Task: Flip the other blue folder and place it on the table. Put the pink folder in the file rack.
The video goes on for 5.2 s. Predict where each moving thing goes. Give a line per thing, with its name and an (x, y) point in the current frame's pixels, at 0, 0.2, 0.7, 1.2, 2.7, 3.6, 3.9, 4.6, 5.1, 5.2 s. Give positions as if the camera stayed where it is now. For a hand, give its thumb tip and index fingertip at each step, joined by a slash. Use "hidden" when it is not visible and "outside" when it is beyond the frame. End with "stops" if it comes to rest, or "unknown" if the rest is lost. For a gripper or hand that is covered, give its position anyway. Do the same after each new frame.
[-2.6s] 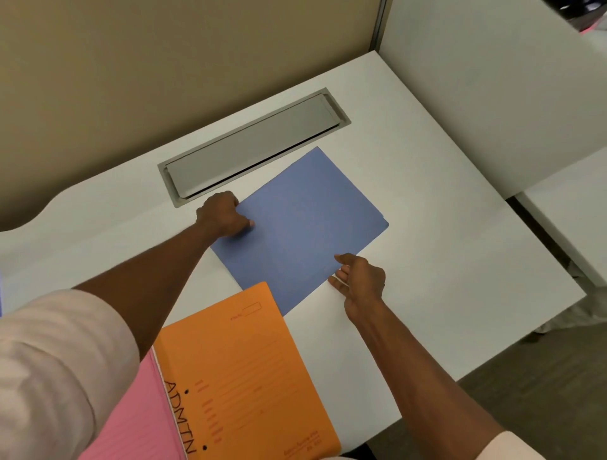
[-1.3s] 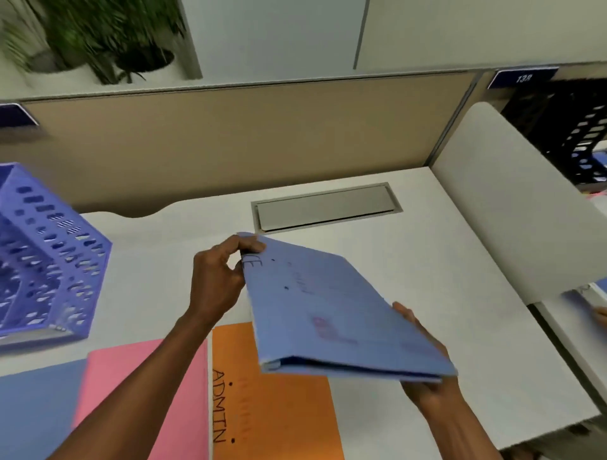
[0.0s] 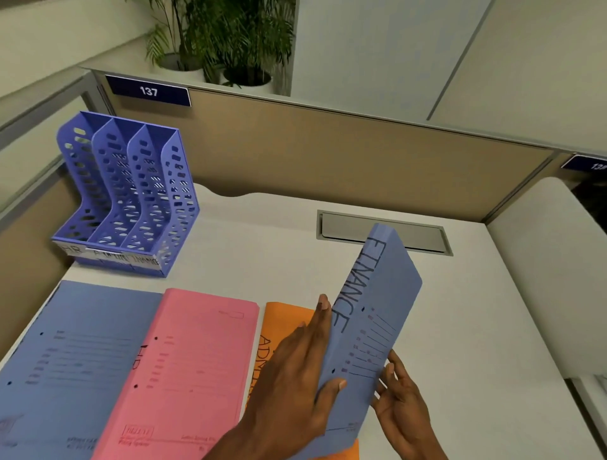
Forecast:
blue FINANCE folder: (365, 337) (355, 340) (262, 344) (150, 390) (12, 367) (16, 337) stops
pink HR folder: (188, 375) (188, 375) (188, 375) (188, 375) (188, 375) (188, 375) (198, 378) (199, 374) (199, 373) (196, 365)
left hand: (353, 379)/(325, 303) (339, 389)/(318, 313) (233, 375)/(201, 310) (114, 403)/(72, 359) (14, 382)/outside (99, 363)/(99, 351) (141, 366)/(133, 349) (128, 373)/(147, 336) (149, 366)/(145, 336) (143, 360)/(140, 338)
right hand: (386, 365)/(383, 347) (380, 360)/(376, 343) (314, 362)/(325, 342) (232, 396)/(232, 357) (64, 405)/(100, 363) (168, 383)/(193, 369) (204, 378)/(233, 358) (200, 393)/(226, 366) (205, 391)/(224, 372) (205, 382)/(225, 368)

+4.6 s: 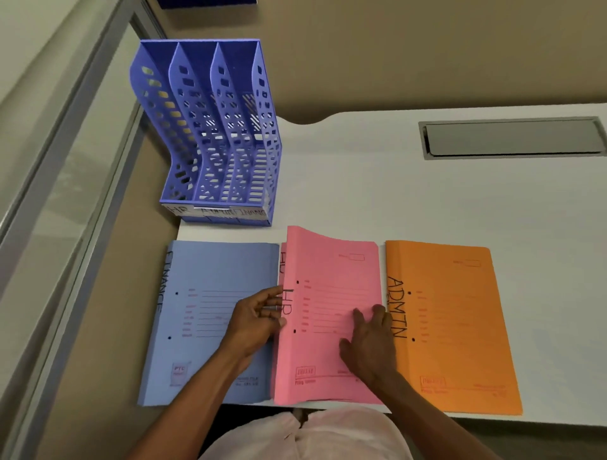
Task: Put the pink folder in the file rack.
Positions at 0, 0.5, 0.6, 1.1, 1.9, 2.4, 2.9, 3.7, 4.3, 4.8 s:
pink HR folder: (330, 318) (331, 320) (327, 314) (264, 260) (44, 95) (105, 69) (151, 124) (140, 122) stops
pink HR folder: (283, 261) (283, 261) (283, 261) (283, 261) (283, 261) (283, 261) (283, 261) (283, 261) (283, 261) (328, 324)
left hand: (280, 328)/(284, 292) (301, 322)/(288, 295) (295, 318)/(285, 297) (220, 310)/(208, 289) (45, 190)/(41, 192) (117, 151)/(95, 140) (140, 161)/(124, 165) (156, 207)/(148, 212) (277, 310)/(264, 315) (296, 324)/(276, 319)
right hand: (343, 337)/(358, 310) (347, 335)/(359, 316) (347, 328)/(359, 313) (311, 254)/(311, 238) outside/(42, 6) outside (123, 48)/(149, 34) (203, 141)/(207, 144) (344, 313)/(355, 303) (349, 329)/(374, 311)

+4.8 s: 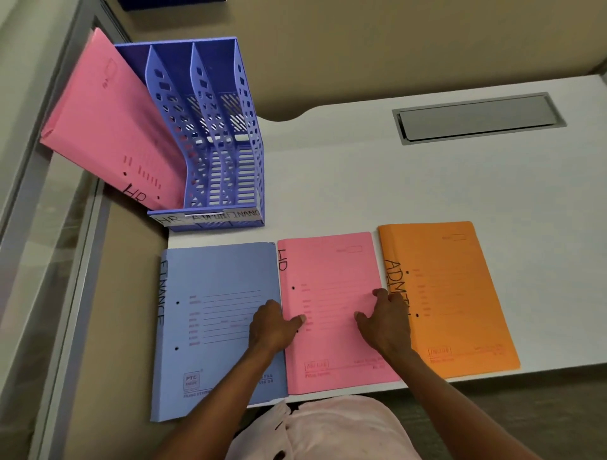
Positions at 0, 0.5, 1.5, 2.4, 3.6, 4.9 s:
pink HR folder: (337, 311) (335, 307) (312, 245) (153, 153) (115, 113) (140, 137)
left hand: (306, 316)/(284, 314) (305, 307)/(289, 300) (293, 305)/(268, 260) (95, 257)/(90, 249) (116, 163)/(93, 168) (243, 278)/(230, 294)
right hand: (357, 313)/(377, 293) (348, 301)/(380, 285) (352, 224)/(330, 236) (172, 111)/(173, 125) outside/(68, 2) (288, 276)/(287, 278)

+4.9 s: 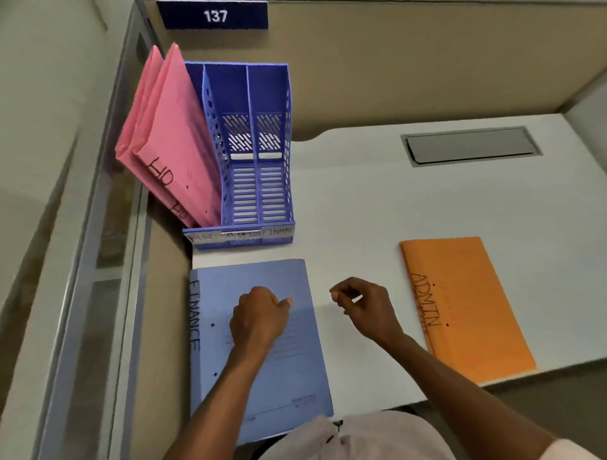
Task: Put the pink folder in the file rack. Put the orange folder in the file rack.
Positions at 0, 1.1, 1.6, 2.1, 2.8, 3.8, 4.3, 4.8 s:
orange ADMIN folder: (465, 305) (495, 314) (497, 313) (514, 314) (469, 254) (206, 115) (196, 89) (218, 133)
left hand: (292, 296)/(278, 314) (461, 337)/(438, 328) (489, 336)/(455, 320) (520, 338)/(489, 310) (455, 327)/(432, 299) (225, 231)/(192, 225) (225, 184)/(206, 200) (237, 187)/(216, 198)
right hand: (339, 293)/(337, 295) (516, 322)/(524, 310) (509, 320)/(516, 315) (521, 311)/(522, 308) (478, 257)/(456, 264) (201, 7)/(213, 44) outside (206, 58)/(216, 30)

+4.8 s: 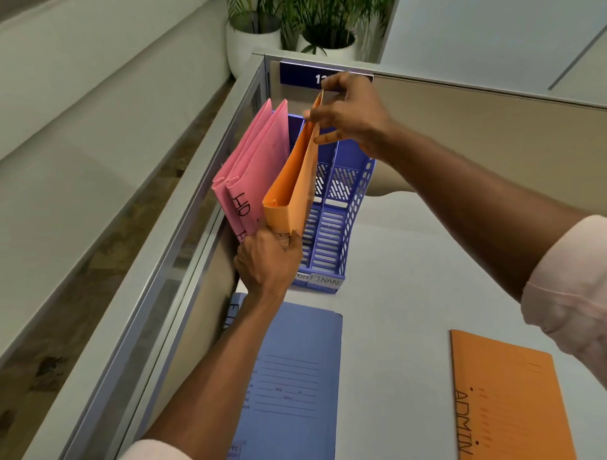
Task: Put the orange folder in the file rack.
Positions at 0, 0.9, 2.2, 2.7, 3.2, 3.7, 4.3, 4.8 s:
orange ADMIN folder: (510, 398) (510, 398) (510, 439) (521, 432) (519, 398) (486, 340) (343, 224) (309, 159)
left hand: (300, 233)/(278, 239) (325, 298)/(309, 305) outside outside outside/(538, 447) (501, 452)/(468, 405) (329, 350)/(314, 340) (313, 264)/(297, 253)
right hand: (308, 121)/(322, 98) (412, 301)/(412, 291) outside outside (551, 429)/(526, 418) (507, 360)/(486, 355) (401, 179)/(380, 188) (363, 38)/(336, 92)

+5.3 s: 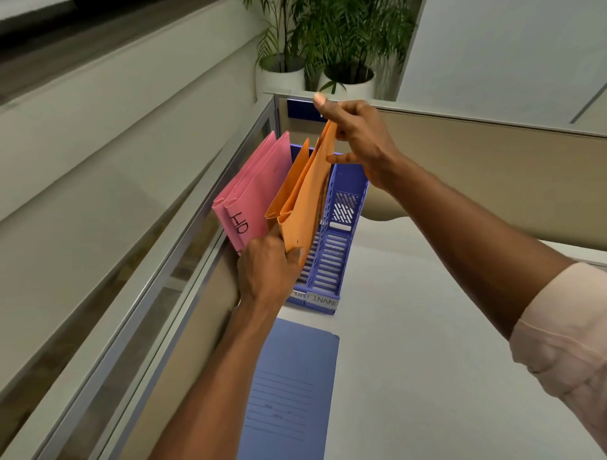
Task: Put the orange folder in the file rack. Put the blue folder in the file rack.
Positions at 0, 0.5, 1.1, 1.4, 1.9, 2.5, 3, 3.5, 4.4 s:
blue FINANCE folder: (286, 396) (286, 396) (270, 409) (270, 415) (279, 412) (329, 350) (308, 197) (346, 174) (345, 187)
orange ADMIN folder: (308, 194) (304, 214) stops
left hand: (302, 247)/(283, 244) (270, 329)/(255, 327) (229, 415)/(206, 399) (229, 420)/(209, 411) (243, 429)/(241, 391) (282, 400)/(272, 361) (277, 296)/(261, 306) (329, 250)/(315, 251) (334, 245)/(319, 236)
right hand: (316, 103)/(332, 118) (349, 256)/(346, 255) (322, 428)/(335, 419) (311, 421)/(328, 421) (320, 415)/(329, 421) (380, 344)/(376, 345) (360, 129)/(351, 151) (397, 51)/(366, 91) (360, 109)/(362, 126)

